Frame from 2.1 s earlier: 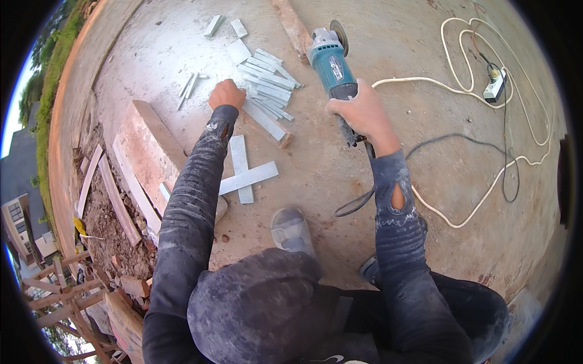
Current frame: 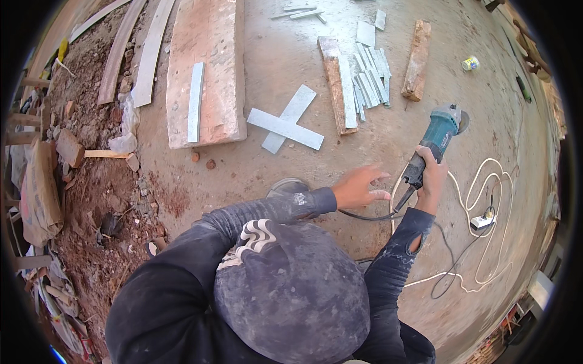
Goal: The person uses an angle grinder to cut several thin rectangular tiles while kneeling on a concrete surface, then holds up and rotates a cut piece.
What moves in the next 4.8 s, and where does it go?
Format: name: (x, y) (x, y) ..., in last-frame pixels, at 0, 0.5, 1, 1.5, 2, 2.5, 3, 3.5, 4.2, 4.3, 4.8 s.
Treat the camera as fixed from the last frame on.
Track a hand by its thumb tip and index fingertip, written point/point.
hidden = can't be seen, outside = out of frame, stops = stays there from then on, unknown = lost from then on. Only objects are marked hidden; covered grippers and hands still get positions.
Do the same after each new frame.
teal angle grinder: (437, 138) (452, 116) (451, 114) (448, 109) (443, 107) (448, 106) (446, 112) stops
narrow pale blue tile strip: (195, 102) (195, 90) (284, 83) (348, 72) (349, 87) (370, 85) (409, 94) (412, 102) (531, 143) hidden hidden
narrow pale blue tile strip: (347, 92) (347, 92) (347, 92) (347, 92) (347, 93) (367, 95) (400, 105) (405, 107) (511, 147) hidden hidden
left hand: (384, 195)/(385, 174) (203, 105)/(183, 97) (284, 93)/(270, 90) (350, 89)/(334, 83) (348, 90)/(341, 86) (363, 88)/(363, 87) (393, 101)/(389, 99) (396, 106)/(389, 106) (506, 155)/(479, 142) (555, 199)/(532, 170) unknown
right hand: (421, 147)/(424, 148) (441, 128)/(453, 133) (435, 122)/(455, 128) (433, 120)/(453, 126) (431, 122)/(450, 123) (440, 112)/(450, 117) (410, 93)/(401, 91) (416, 92)/(406, 98) (516, 125)/(494, 121) unknown

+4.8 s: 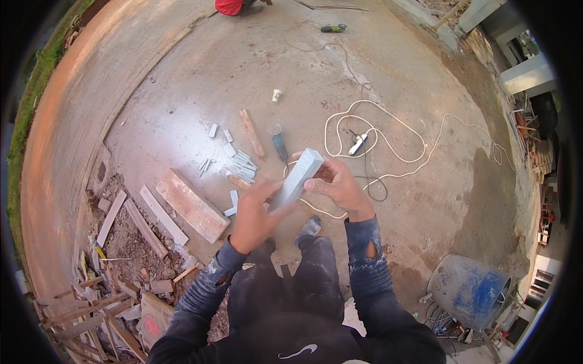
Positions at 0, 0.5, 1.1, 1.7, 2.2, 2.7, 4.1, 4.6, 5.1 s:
narrow pale blue tile strip: (295, 180) (336, 232) (352, 266) (365, 273) (370, 277) (394, 285) (474, 186) (483, 170) (510, 161)
narrow pale blue tile strip: (302, 184) (346, 338) outside outside outside (451, 350) (491, 193) (501, 179) (521, 167)
left hand: (293, 207)/(286, 185) (314, 255)/(314, 221) (300, 277)/(307, 258) (328, 290)/(336, 277) (335, 293)/(343, 282) (371, 292)/(377, 294) (472, 190)/(470, 181) (485, 179)/(480, 172) (510, 164)/(508, 159)
right hand: (306, 185)/(297, 164) (371, 236)/(370, 201) (426, 268)/(414, 220) (411, 271)/(401, 233) (395, 286)/(387, 242) (413, 291)/(407, 259) (444, 262)/(441, 261) (496, 223)/(493, 224) (494, 224)/(492, 221)

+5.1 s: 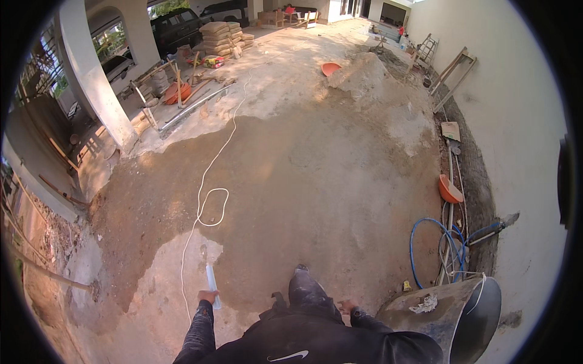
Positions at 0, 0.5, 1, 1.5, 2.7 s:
narrow pale blue tile strip: (212, 285) (215, 229) (200, 147) (213, 108) (258, 54)
narrow pale blue tile strip: (213, 285) (216, 229) (201, 147) (213, 108) (258, 54)
left hand: (219, 291)/(212, 296) (226, 230)/(216, 236) (205, 145)/(200, 152) (216, 105)/(212, 111) (260, 53)/(255, 55)
right hand: (339, 311)/(334, 306) (293, 175)/(294, 176) (277, 151)/(278, 153) (270, 113)/(270, 115) (295, 48)/(296, 51)

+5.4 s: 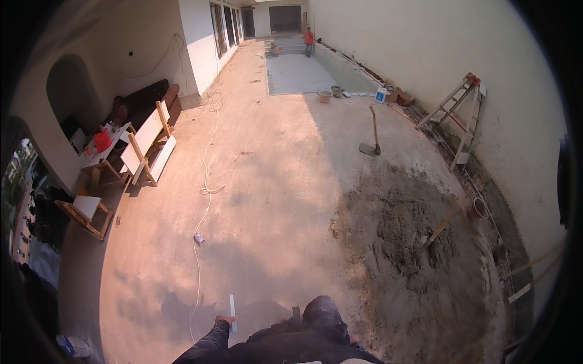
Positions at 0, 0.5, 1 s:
narrow pale blue tile strip: (232, 313) (260, 216) (268, 163)
narrow pale blue tile strip: (233, 313) (261, 216) (269, 163)
left hand: (234, 317)/(222, 320) (256, 220)/(247, 227) (269, 165)/(260, 170)
right hand: (339, 331)/(339, 330) (340, 203)/(340, 206) (336, 168)/(336, 170)

